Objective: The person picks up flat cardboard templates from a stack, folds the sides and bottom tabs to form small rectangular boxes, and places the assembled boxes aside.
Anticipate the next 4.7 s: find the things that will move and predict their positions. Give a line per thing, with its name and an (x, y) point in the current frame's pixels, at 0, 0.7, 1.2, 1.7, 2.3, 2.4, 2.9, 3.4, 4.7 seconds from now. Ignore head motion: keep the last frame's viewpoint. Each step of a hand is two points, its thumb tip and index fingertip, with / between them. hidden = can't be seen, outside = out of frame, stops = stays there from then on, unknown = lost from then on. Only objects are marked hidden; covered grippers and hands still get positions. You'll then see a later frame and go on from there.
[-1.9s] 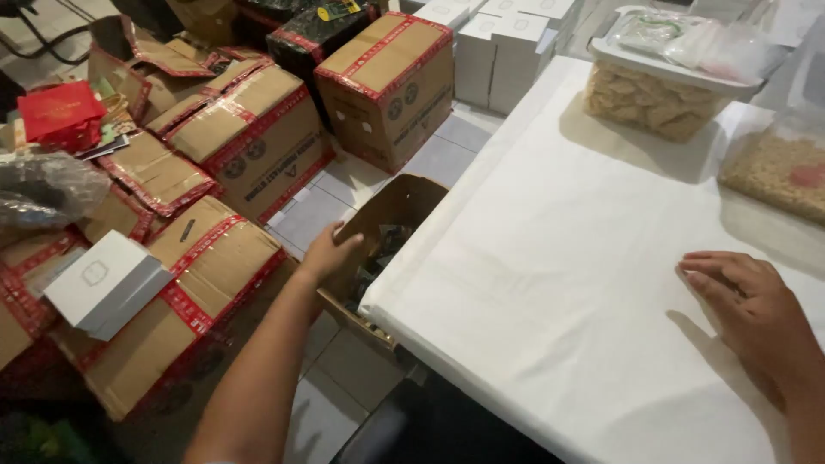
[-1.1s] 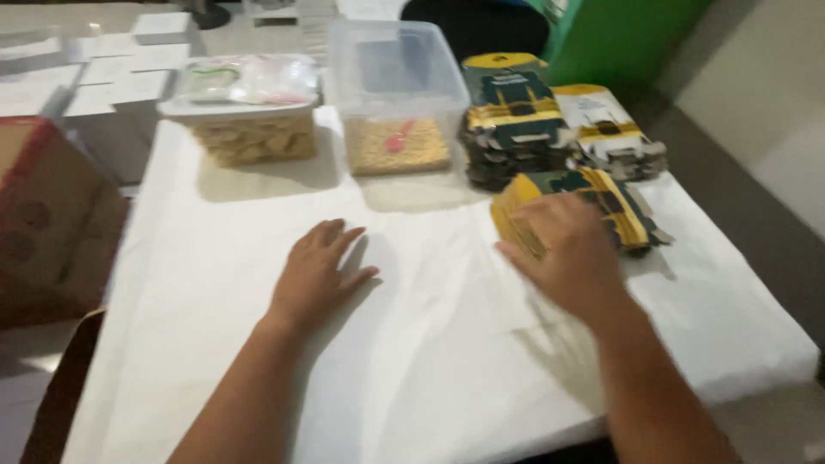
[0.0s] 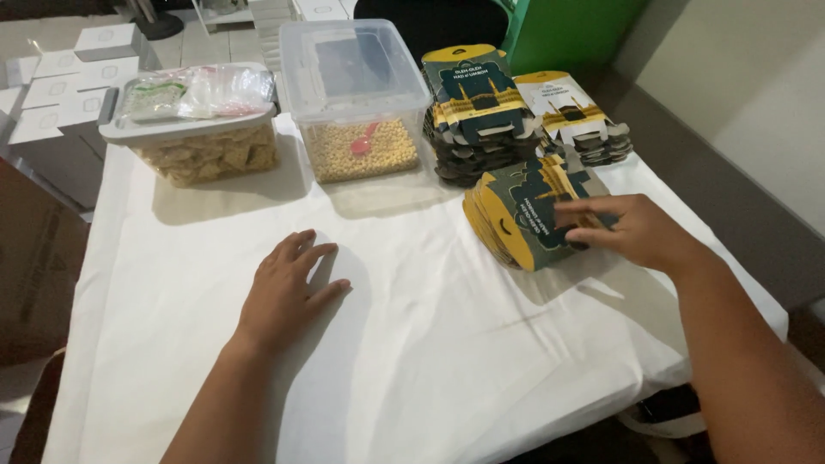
green and yellow cardboard gift box: (547, 206) (542, 108) (284, 183) (321, 226) (321, 224) (321, 236) (306, 246) (295, 248) (294, 240)
left hand: (343, 284)/(333, 248) (347, 270)/(333, 240) (258, 235)/(235, 213) (338, 280)/(284, 207) (344, 289)/(275, 214) (346, 289)/(260, 211) (306, 273)/(301, 257) (284, 249)/(266, 221) (320, 286)/(309, 280)
right hand: (569, 236)/(554, 206) (573, 122)/(569, 121) (370, 191)/(371, 148) (346, 274)/(346, 217) (354, 267)/(370, 226) (355, 272)/(352, 245) (343, 268)/(322, 254) (370, 244)/(341, 218) (334, 295)/(341, 279)

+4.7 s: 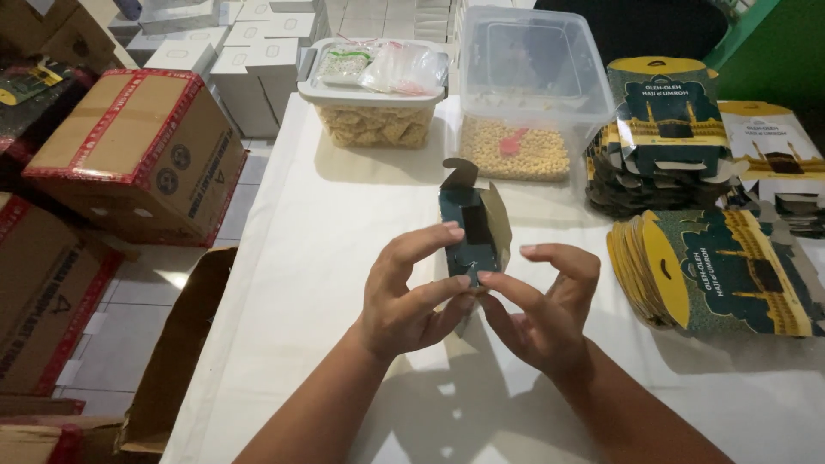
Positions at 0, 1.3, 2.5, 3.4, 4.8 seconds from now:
green and yellow cardboard gift box: (469, 245) (484, 244) (483, 243) (491, 241) (463, 239)
left hand: (475, 294)/(470, 286) (489, 298)/(494, 285) (462, 257)/(448, 229) (483, 276)/(482, 239) (475, 273)/(480, 252)
right hand: (475, 300)/(489, 289) (499, 294)/(534, 270) (535, 312)/(550, 246) (488, 255)/(491, 252) (484, 257)/(486, 247)

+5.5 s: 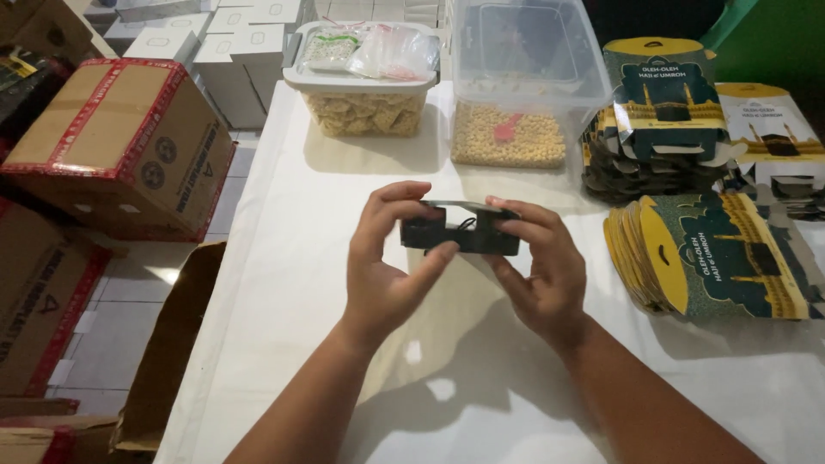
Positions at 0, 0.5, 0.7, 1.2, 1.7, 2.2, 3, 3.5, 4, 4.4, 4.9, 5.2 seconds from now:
green and yellow cardboard gift box: (460, 229) (454, 240) (466, 227) (484, 249) (486, 245) (485, 241) (476, 224) (492, 254) (486, 255) (481, 202) (486, 248) (472, 202)
left hand: (454, 244)/(436, 219) (421, 228)/(388, 215) (475, 317)/(438, 206) (483, 299)/(481, 267) (487, 300)/(473, 269) (475, 293)/(463, 253) (479, 274)/(409, 173) (502, 316)/(472, 243) (492, 301)/(473, 240) (417, 230)/(389, 185) (401, 205)/(412, 209) (394, 207)/(393, 189)
right hand: (485, 253)/(501, 222) (460, 277)/(489, 240) (457, 284)/(496, 241) (525, 285)/(509, 243) (478, 279)/(518, 210) (490, 258)/(509, 204) (495, 255)/(530, 200) (486, 324)/(544, 227) (472, 291)/(511, 246) (493, 230)/(588, 175) (531, 220)/(525, 187) (458, 276)/(492, 217)

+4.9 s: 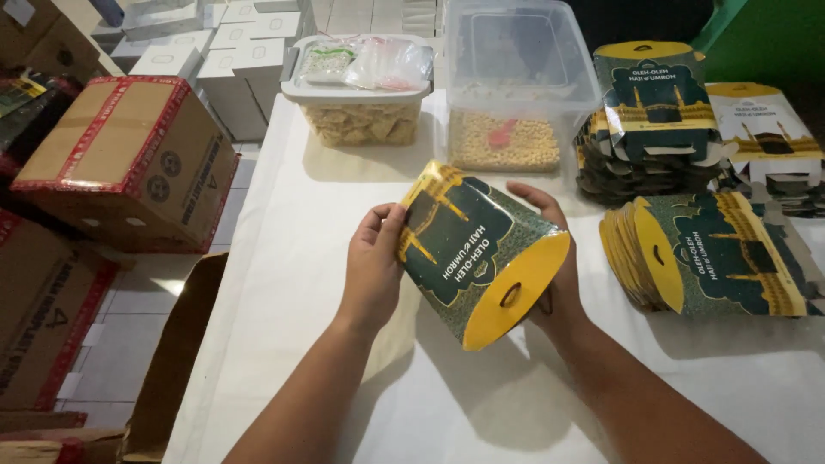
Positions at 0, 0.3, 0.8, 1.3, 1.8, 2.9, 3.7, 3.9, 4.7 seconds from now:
green and yellow cardboard gift box: (480, 251) (465, 207) (453, 239) (445, 249) (460, 262) (458, 247) (457, 248) stops
left hand: (395, 211)/(407, 215) (388, 213)/(387, 196) (472, 293)/(413, 176) (449, 267)/(405, 180) (452, 279)/(447, 201) (443, 252)/(429, 247) (443, 259)/(406, 208) (442, 261)/(403, 207) (445, 249)/(418, 260)
right hand: (521, 222)/(516, 190) (453, 280)/(484, 220) (493, 255)/(488, 195) (507, 225)/(500, 215) (500, 277)/(475, 253) (495, 251)/(476, 232) (486, 256)/(504, 223) (487, 258)/(508, 218) (465, 285)/(458, 238)

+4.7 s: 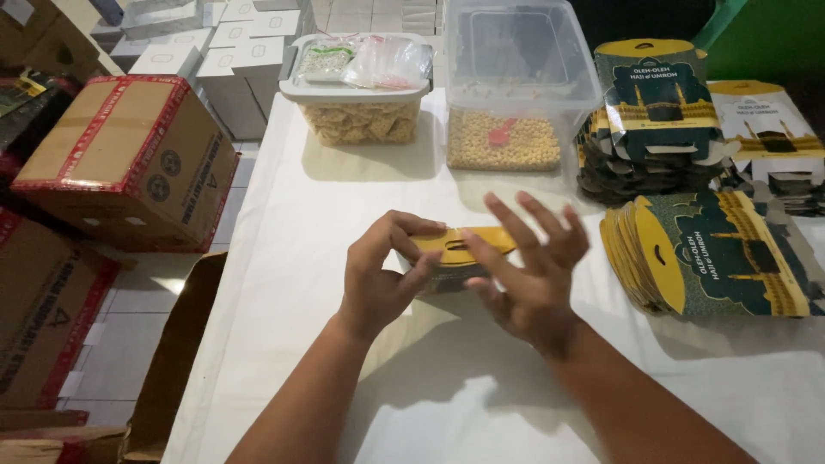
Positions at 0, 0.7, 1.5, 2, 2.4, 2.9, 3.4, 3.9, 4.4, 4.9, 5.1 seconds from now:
green and yellow cardboard gift box: (458, 255) (463, 263) (447, 231) (121, 290) hidden hidden hidden hidden hidden hidden hidden
green and yellow cardboard gift box: (726, 254) (726, 254) (726, 254) (726, 254) (726, 254) (726, 254) (736, 259) (581, 192) (447, 196) (460, 221) (449, 214)
left hand: (446, 250)/(419, 261) (441, 257)/(435, 207) (425, 266)/(400, 202) (89, 325)/(94, 312) (112, 370)/(108, 349) (439, 236)/(441, 199) (483, 283)/(483, 254) (436, 229)/(460, 220) (423, 223)/(415, 202) (484, 300)/(428, 182) (476, 289)/(421, 186)
right hand: (467, 286)/(460, 239) (514, 252)/(483, 211) (477, 230)/(470, 253) (454, 267)/(442, 278) (451, 270)/(442, 278) (538, 275)/(553, 245) (742, 327)/(759, 254) (632, 208)/(603, 195) (526, 223)/(493, 195) (477, 319)/(457, 207) (480, 292)/(493, 189)

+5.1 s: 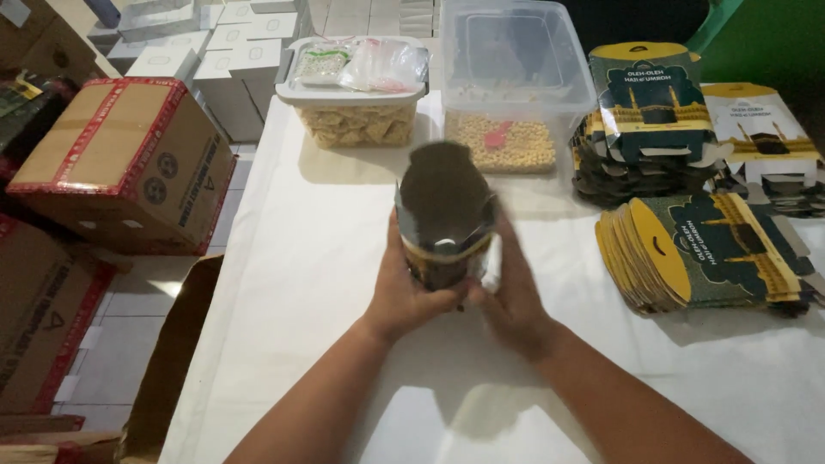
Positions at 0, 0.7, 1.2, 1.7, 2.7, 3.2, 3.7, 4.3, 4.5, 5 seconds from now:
green and yellow cardboard gift box: (445, 219) (479, 247) (469, 245) (458, 242) (465, 240) (467, 250) (499, 230) (476, 242) (475, 241) (469, 235)
left hand: (472, 293)/(418, 192) (457, 275)/(455, 250) (450, 268)/(447, 242) (478, 291)/(481, 261) (471, 289)/(472, 287) (440, 297)/(407, 212) (473, 280)/(471, 242) (479, 294)/(471, 263) (476, 291)/(466, 271) (483, 293)/(470, 281)
right hand: (475, 297)/(488, 195) (479, 271)/(488, 236) (517, 263)/(501, 231) (480, 292)/(543, 264) (471, 291)/(475, 279) (465, 333)/(504, 280) (505, 246)/(527, 218) (496, 287)/(498, 282) (496, 289)/(521, 279) (487, 286)/(493, 278)

